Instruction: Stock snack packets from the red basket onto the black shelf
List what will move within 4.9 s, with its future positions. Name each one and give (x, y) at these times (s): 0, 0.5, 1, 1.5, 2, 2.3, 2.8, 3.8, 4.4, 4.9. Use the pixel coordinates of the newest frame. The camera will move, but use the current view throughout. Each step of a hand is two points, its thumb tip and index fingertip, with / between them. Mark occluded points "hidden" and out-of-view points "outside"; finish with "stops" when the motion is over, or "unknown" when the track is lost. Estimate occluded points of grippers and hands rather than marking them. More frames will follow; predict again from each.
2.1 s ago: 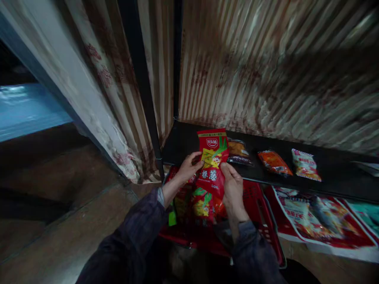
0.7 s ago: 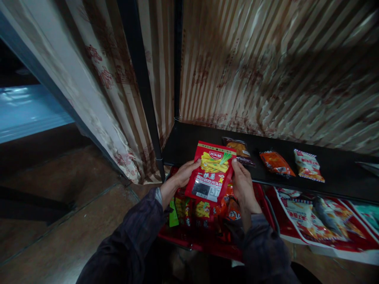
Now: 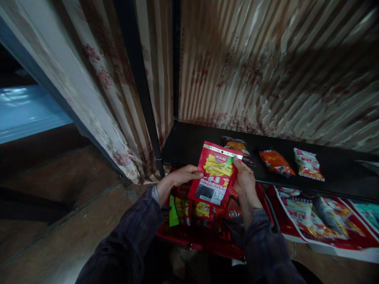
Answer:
red snack packet with yellow sticks: (214, 174) (215, 174) (209, 169) (203, 160) (206, 160) (204, 159) (205, 157) (223, 155) (213, 157) (210, 157)
left hand: (206, 177)/(206, 180) (206, 169)/(207, 175) (201, 162)/(202, 168) (195, 154)/(198, 158) (197, 155)/(199, 158) (196, 155)/(199, 158) (200, 154)/(202, 157) (214, 168)/(210, 154) (203, 168)/(203, 154) (196, 166)/(199, 156)
right hand: (232, 156)/(231, 157) (232, 153)/(232, 156) (226, 161)/(223, 161) (220, 180)/(219, 176) (225, 179)/(227, 183) (221, 179)/(219, 179) (210, 180)/(212, 166) (228, 169)/(223, 164) (223, 171)/(219, 172) (219, 171)/(220, 173)

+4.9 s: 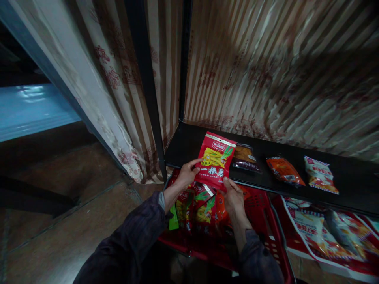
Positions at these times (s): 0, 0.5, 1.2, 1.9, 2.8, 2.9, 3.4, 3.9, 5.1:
red snack packet with yellow sticks: (214, 161) (206, 153) (198, 131) (193, 126) stops
left hand: (200, 169)/(203, 159) (192, 161)/(194, 155) (188, 138)/(187, 133) (184, 136)/(183, 131) (183, 136)/(184, 133) (184, 137)/(184, 134) (184, 138)/(185, 135) (185, 139)/(184, 135) (187, 143)/(187, 137)
right hand: (224, 176)/(224, 178) (214, 170)/(212, 173) (204, 142)/(203, 143) (199, 136)/(197, 136) (200, 140)/(198, 140) (200, 140)/(199, 140) (199, 140)/(199, 140) (199, 142)/(199, 139) (198, 142)/(195, 139)

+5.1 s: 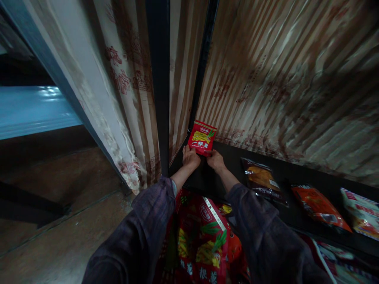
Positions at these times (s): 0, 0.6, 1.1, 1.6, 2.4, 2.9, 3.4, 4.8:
red snack packet with yellow sticks: (200, 242) (200, 242) (207, 231) (206, 243) (227, 226) (217, 213) (219, 211) (219, 207)
left hand: (195, 156)/(196, 150) (204, 207)/(208, 207) (190, 219)/(199, 208) (198, 210)/(199, 211) (223, 209)/(222, 205) (205, 189)/(206, 191) (210, 197)/(214, 198) (207, 189)/(212, 190)
right hand: (208, 157)/(205, 153) (229, 210)/(222, 207) (196, 230)/(195, 229) (219, 239)/(215, 243) (254, 248)/(244, 231) (247, 268)/(245, 248) (250, 265)/(249, 260) (236, 267)/(238, 264)

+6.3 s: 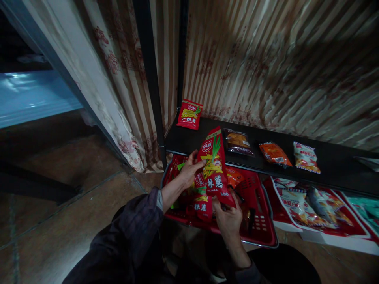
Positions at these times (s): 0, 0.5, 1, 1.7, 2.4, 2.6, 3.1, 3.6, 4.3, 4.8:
red snack packet with yellow sticks: (213, 166) (214, 171) (212, 175) (220, 185) (211, 169) (211, 169) (214, 170) stops
left hand: (207, 161)/(200, 150) (202, 157)/(216, 167) (204, 164)/(207, 168) (210, 176)/(213, 179) (202, 162)/(205, 162) (202, 162)/(206, 163) (205, 164)/(209, 169) (212, 184)/(212, 179) (211, 187)/(213, 181) (209, 187)/(209, 179)
right hand: (214, 198)/(216, 200) (216, 203)/(210, 205) (228, 189)/(226, 189) (241, 163)/(239, 169) (229, 185)/(226, 184) (228, 185)/(225, 185) (234, 181)/(229, 185) (236, 181)/(231, 181) (235, 185)/(230, 179) (236, 187)/(229, 178)

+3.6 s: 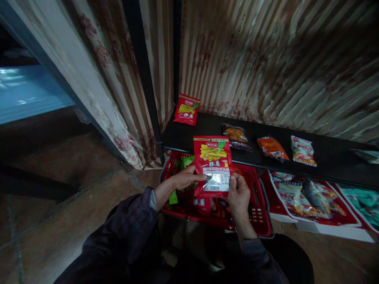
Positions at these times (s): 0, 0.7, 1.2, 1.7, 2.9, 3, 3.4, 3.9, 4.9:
red snack packet with yellow sticks: (213, 166) (214, 165) (214, 165) (214, 164) (210, 174) (209, 173) (200, 170) (205, 161) (210, 144)
left hand: (209, 179)/(210, 174) (208, 182)/(210, 176) (206, 182)/(207, 175) (205, 177)/(214, 165) (198, 155)/(198, 157) (199, 155)/(198, 157) (190, 147)/(190, 155) (196, 161)/(197, 164) (192, 152)/(190, 159)
right hand: (233, 176)/(228, 176) (232, 180)/(227, 175) (233, 181)/(226, 174) (215, 190)/(223, 169) (216, 190)/(218, 186) (215, 191)/(217, 187) (207, 189)/(211, 188) (213, 179)/(216, 180) (219, 160)/(216, 170)

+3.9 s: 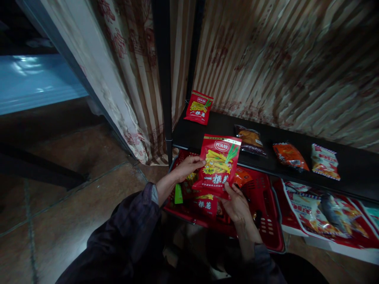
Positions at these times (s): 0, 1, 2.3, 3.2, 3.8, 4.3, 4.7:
red snack packet with yellow sticks: (217, 164) (225, 145) (212, 137) (200, 101) (199, 106) stops
left hand: (209, 163)/(208, 166) (205, 153)/(201, 160) (195, 144)/(192, 150) (188, 109)/(189, 100) (188, 112)/(190, 112) (200, 116)/(200, 109) (199, 117)/(198, 108)
right hand: (224, 183)/(227, 184) (233, 164)/(227, 174) (218, 149)/(215, 150) (206, 112)/(203, 116) (205, 117)/(209, 111) (205, 118)/(203, 113) (203, 117)/(201, 110)

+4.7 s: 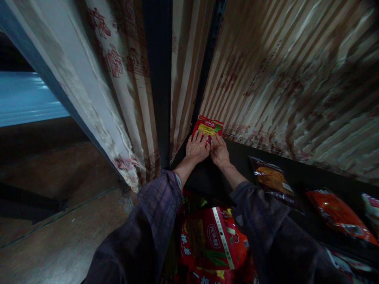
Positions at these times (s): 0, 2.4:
left hand: (207, 145)/(206, 134) (207, 228)/(213, 212)
right hand: (212, 144)/(209, 136) (232, 240)/(228, 225)

